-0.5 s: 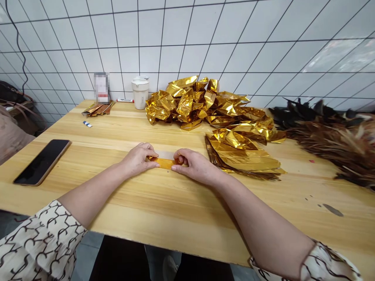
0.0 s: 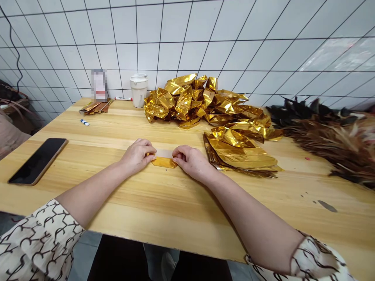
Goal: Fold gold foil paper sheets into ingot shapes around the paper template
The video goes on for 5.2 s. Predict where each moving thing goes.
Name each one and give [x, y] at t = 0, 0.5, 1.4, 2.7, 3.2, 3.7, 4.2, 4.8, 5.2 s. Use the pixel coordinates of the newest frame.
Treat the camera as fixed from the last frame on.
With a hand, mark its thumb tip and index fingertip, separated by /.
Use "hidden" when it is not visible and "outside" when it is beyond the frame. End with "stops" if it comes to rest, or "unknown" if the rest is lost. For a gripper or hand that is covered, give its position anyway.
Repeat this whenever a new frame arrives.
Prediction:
left hand: [153, 156]/[156, 154] [151, 156]/[152, 150] [151, 156]/[153, 155] [159, 163]/[161, 160] [160, 164]/[162, 159] [160, 164]/[160, 161] [154, 165]/[153, 162] [155, 164]/[151, 162] [156, 161]/[150, 161]
right hand: [174, 158]/[172, 158] [174, 157]/[174, 153] [174, 158]/[173, 157] [170, 160]/[165, 161] [168, 163]/[163, 159] [170, 165]/[167, 163] [176, 166]/[176, 167] [170, 168]/[179, 165] [171, 166]/[179, 164]

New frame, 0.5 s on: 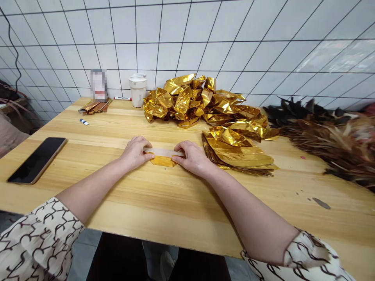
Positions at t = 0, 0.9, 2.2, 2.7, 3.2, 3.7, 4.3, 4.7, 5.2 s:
left hand: [151, 155]/[151, 149] [151, 155]/[152, 154] [158, 162]/[160, 159] [159, 163]/[161, 158] [159, 163]/[159, 160] [153, 164]/[152, 161] [155, 163]/[150, 161] [155, 160]/[150, 161] [147, 152]/[149, 155]
right hand: [173, 156]/[173, 152] [173, 157]/[172, 156] [169, 159]/[164, 160] [167, 162]/[162, 158] [169, 164]/[166, 162] [175, 165]/[175, 166] [169, 167]/[178, 164] [170, 165]/[178, 163] [175, 155]/[177, 159]

